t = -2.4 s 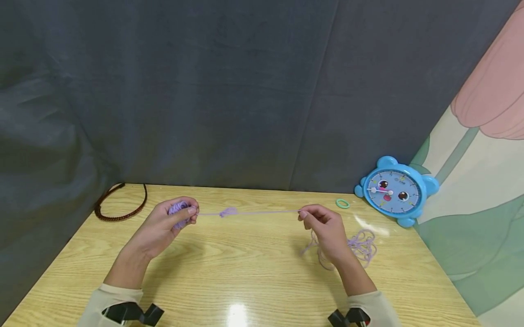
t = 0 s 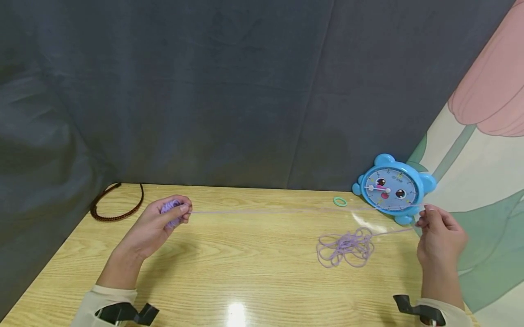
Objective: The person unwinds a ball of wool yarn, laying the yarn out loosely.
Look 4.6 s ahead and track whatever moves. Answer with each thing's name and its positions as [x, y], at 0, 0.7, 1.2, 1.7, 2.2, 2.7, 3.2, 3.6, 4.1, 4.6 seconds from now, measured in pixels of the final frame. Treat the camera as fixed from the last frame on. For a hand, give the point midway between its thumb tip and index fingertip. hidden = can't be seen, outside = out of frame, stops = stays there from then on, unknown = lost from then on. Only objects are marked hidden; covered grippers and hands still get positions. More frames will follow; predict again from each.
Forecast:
ball of purple wool yarn: [172, 213] [170, 213] [180, 216] [184, 218] [183, 218] [184, 217] [186, 218] [188, 221] [195, 221] [196, 222]
left hand: [194, 207] [192, 206] [203, 211] [206, 214] [206, 215] [207, 214] [208, 215] [213, 215] [215, 220] [213, 224]
right hand: [432, 202] [426, 205] [399, 207] [362, 201] [307, 204] [250, 222] [225, 236] [241, 225] [261, 218] [276, 216]

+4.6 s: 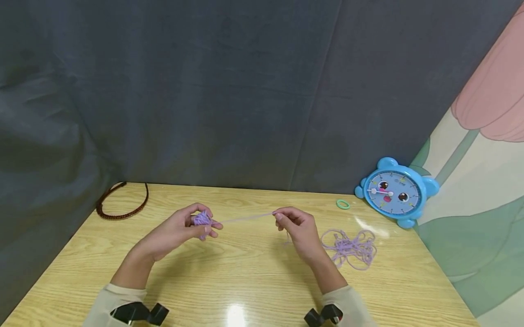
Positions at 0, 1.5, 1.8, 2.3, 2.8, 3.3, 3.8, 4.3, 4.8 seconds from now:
ball of purple wool yarn: [201, 221] [209, 204] [208, 206] [209, 209] [205, 208] [202, 207] [201, 206] [199, 205] [193, 201]
left hand: [218, 223] [222, 207] [221, 208] [218, 211] [215, 210] [211, 209] [209, 207] [207, 208] [201, 203]
right hand: [280, 216] [346, 201] [353, 199] [362, 198] [378, 197] [396, 201] [422, 202] [434, 203] [445, 206]

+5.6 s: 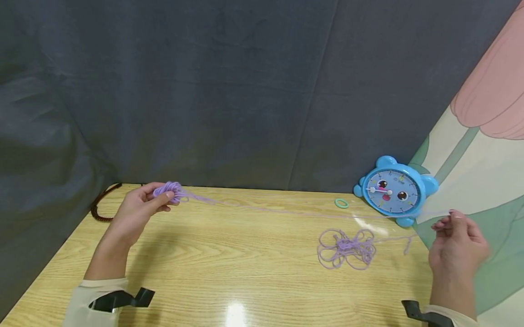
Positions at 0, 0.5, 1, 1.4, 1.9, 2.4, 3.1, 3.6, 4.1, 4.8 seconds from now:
ball of purple wool yarn: [170, 193] [174, 194] [182, 196] [186, 198] [188, 199] [187, 198] [179, 195] [177, 195] stops
left hand: [179, 191] [185, 194] [194, 195] [197, 198] [201, 198] [199, 197] [191, 195] [189, 195] stops
right hand: [456, 209] [426, 206] [381, 201] [288, 211] [245, 224] [237, 233] [287, 210] [313, 199] [338, 197] [372, 192]

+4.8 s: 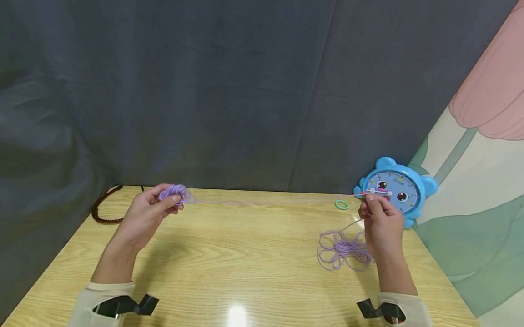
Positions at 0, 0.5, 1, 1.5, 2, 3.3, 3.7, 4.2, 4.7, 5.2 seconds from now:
ball of purple wool yarn: [174, 194] [174, 194] [167, 191] [167, 190] [165, 187] [186, 196] stops
left hand: [187, 195] [184, 195] [177, 193] [172, 191] [170, 189] [193, 197] stops
right hand: [372, 193] [392, 192] [404, 193] [410, 194] [427, 197] [364, 197] [305, 204] [248, 217] [212, 229] [231, 234]

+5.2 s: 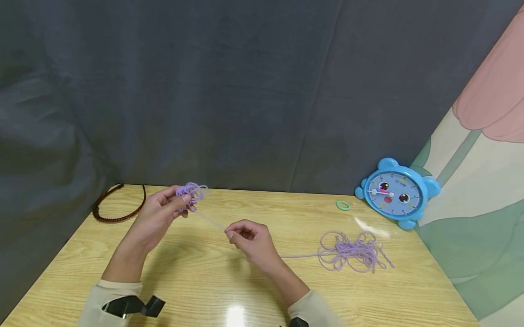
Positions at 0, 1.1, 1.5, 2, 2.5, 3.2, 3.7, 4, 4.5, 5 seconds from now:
ball of purple wool yarn: [190, 193] [192, 201] [192, 201] [191, 200] [190, 200] [188, 200] [184, 199] [183, 198] [178, 196] [173, 196]
left hand: [198, 195] [199, 198] [199, 198] [196, 198] [196, 198] [194, 197] [192, 197] [189, 195] [186, 193] [179, 194]
right hand: [233, 234] [287, 214] [301, 207] [325, 198] [341, 200] [372, 197] [393, 197] [402, 196] [418, 197] [440, 201]

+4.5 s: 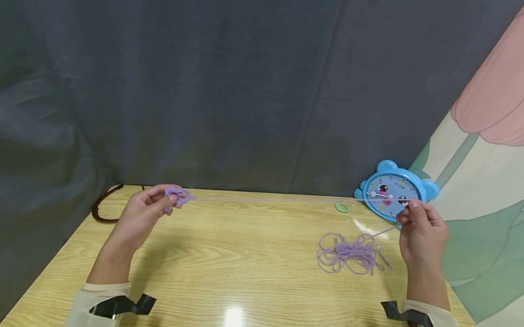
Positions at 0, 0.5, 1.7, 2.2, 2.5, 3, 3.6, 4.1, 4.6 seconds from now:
ball of purple wool yarn: [178, 196] [173, 196] [165, 187] [169, 190] [174, 192] [181, 195] stops
left hand: [186, 194] [178, 194] [170, 188] [174, 189] [181, 191] [187, 193] stops
right hand: [416, 199] [439, 203] [414, 204] [358, 199] [315, 202] [260, 213] [211, 222] [216, 234] [256, 224]

